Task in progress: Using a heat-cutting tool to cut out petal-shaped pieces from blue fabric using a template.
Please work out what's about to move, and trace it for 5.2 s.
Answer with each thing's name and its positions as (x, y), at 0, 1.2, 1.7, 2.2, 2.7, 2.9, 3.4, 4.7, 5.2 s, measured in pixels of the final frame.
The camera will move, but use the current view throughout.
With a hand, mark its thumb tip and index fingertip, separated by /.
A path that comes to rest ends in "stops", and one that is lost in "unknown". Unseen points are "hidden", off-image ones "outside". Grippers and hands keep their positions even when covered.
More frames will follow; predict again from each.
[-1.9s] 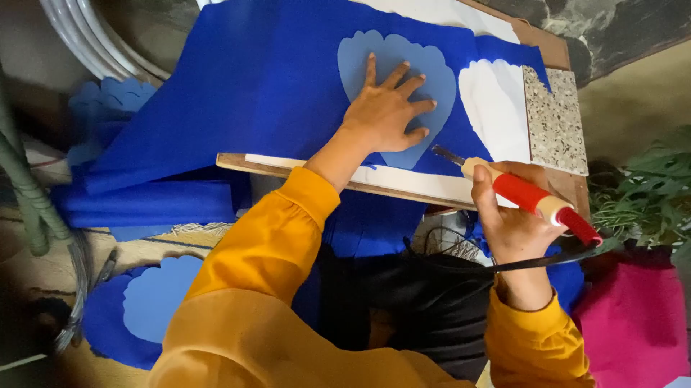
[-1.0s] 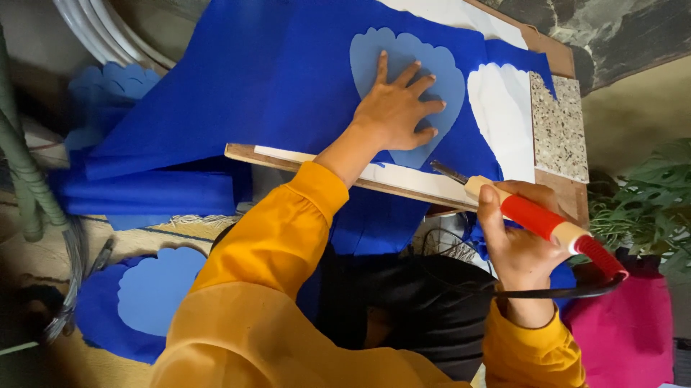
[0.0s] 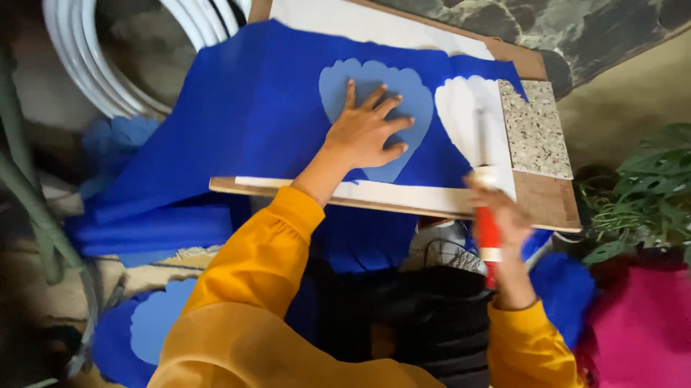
red and cream heat-cutting tool: (488, 216) (469, 168) (499, 160) (573, 125) (552, 122) (550, 123) (552, 119) (548, 81) (545, 66)
left hand: (404, 148)/(411, 126) (403, 141)/(411, 125) (412, 133)/(420, 117) stops
right hand: (510, 206)/(471, 187) (475, 154)/(461, 149) (498, 147)/(486, 145) (545, 117)/(541, 114) (526, 116)/(524, 114) (524, 118)/(523, 116) (525, 114)/(524, 113) (524, 77)/(522, 78) (517, 64)/(517, 66)

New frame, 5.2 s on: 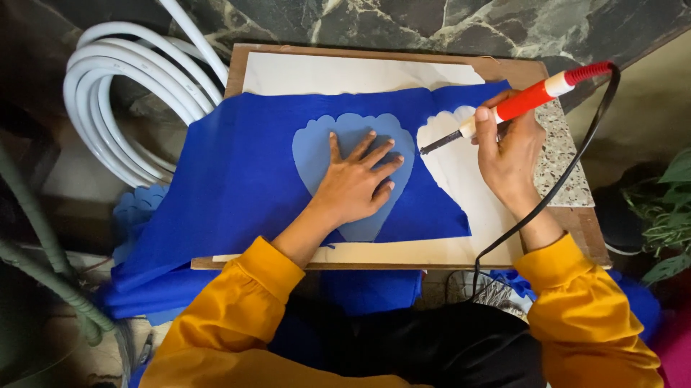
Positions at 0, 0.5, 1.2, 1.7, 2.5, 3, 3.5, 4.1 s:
red and cream heat-cutting tool: (517, 106) (509, 98) (495, 80) (488, 73) (471, 69) (463, 72) (463, 72) (455, 69)
right hand: (484, 108)/(488, 107) (477, 102)/(485, 100) (466, 86)/(475, 85) (461, 78)/(471, 77) (441, 81)/(454, 75) (433, 81)/(446, 78) (433, 81)/(446, 78) (426, 78)/(441, 73)

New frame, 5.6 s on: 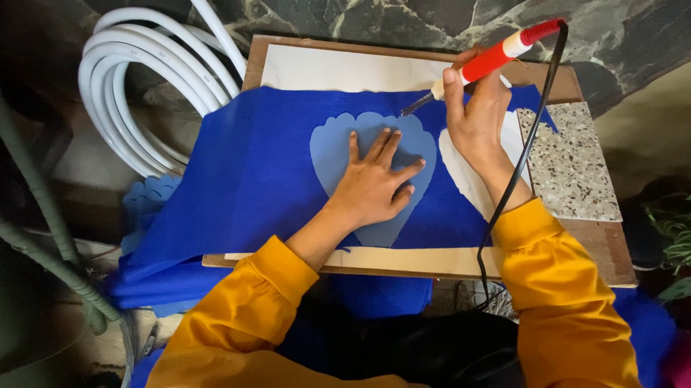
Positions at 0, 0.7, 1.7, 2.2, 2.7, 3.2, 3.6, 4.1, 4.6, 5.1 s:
red and cream heat-cutting tool: (484, 64) (494, 62) (507, 70) (509, 74) (509, 75) (511, 75) (529, 71) (475, 115) (454, 129) (470, 119)
right hand: (452, 71)/(460, 63) (463, 67)/(473, 59) (476, 74)/(484, 72) (479, 78)/(485, 74) (476, 80)/(485, 78) (478, 82)/(486, 79) (499, 74)/(506, 70) (454, 122)/(459, 93) (455, 132)/(446, 121) (463, 122)/(453, 105)

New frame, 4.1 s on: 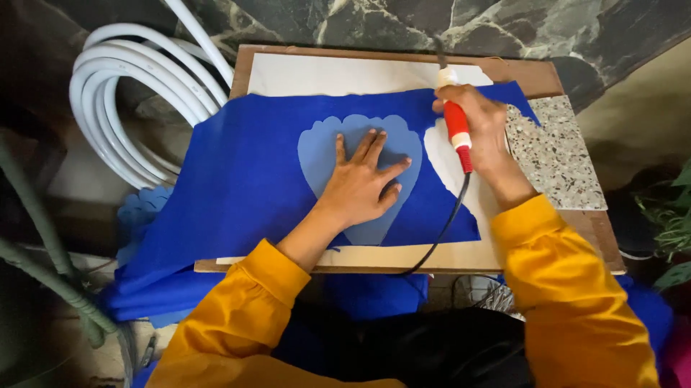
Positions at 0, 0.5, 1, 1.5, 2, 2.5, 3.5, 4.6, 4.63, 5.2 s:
red and cream heat-cutting tool: (455, 113) (438, 128) (452, 118) (404, 112) (453, 92) (480, 89) (455, 98) (440, 104) (440, 104) (427, 107)
left hand: (397, 185)/(408, 163) (397, 187)/(407, 165) (398, 187)/(409, 164) (396, 190)/(410, 166) (398, 190)/(398, 151) (397, 191)/(392, 151) stops
right hand: (434, 121)/(438, 92) (439, 131)/(428, 121) (445, 121)/(435, 105) (399, 119)/(390, 109) (433, 88)/(421, 70) (445, 89)/(450, 84) (422, 99)/(432, 93) (406, 107)/(419, 98) (406, 107)/(419, 98) (395, 110)/(407, 101)

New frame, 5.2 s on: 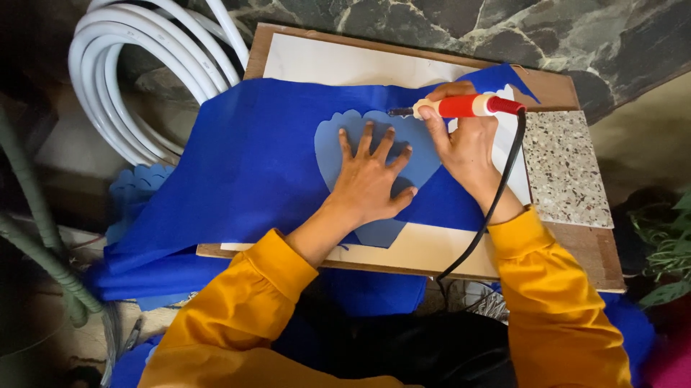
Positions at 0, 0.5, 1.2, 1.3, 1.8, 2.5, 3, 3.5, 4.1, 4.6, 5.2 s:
red and cream heat-cutting tool: (457, 107) (453, 109) (441, 112) (444, 112) (448, 86) (446, 85) (453, 84) (461, 84) (469, 86) (473, 89) (451, 95)
right hand: (423, 107)/(436, 99) (421, 108)/(434, 100) (408, 109)/(422, 101) (410, 108)/(424, 100) (412, 88)/(416, 88) (409, 88)/(415, 86) (418, 86)/(421, 86) (427, 85)/(429, 86) (434, 87)/(436, 88) (436, 88)/(439, 89) (415, 98)/(421, 92)

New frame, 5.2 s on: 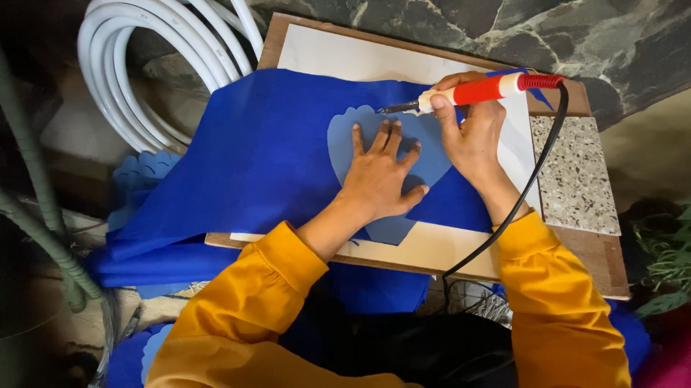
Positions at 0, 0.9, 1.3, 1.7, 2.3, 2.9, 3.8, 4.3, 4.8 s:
red and cream heat-cutting tool: (473, 93) (481, 85) (473, 92) (466, 94) (460, 95) (437, 87) (428, 89) stops
left hand: (425, 189)/(418, 146) (425, 189)/(419, 146) (426, 189)/(419, 145) (423, 190)/(413, 147) (414, 184)/(404, 145) stops
right hand: (437, 94)/(441, 89) (448, 85)/(452, 84) (440, 89)/(445, 87) (431, 94)/(441, 86) (426, 94)/(435, 89) (404, 91)/(415, 82) (397, 91)/(409, 82) stops

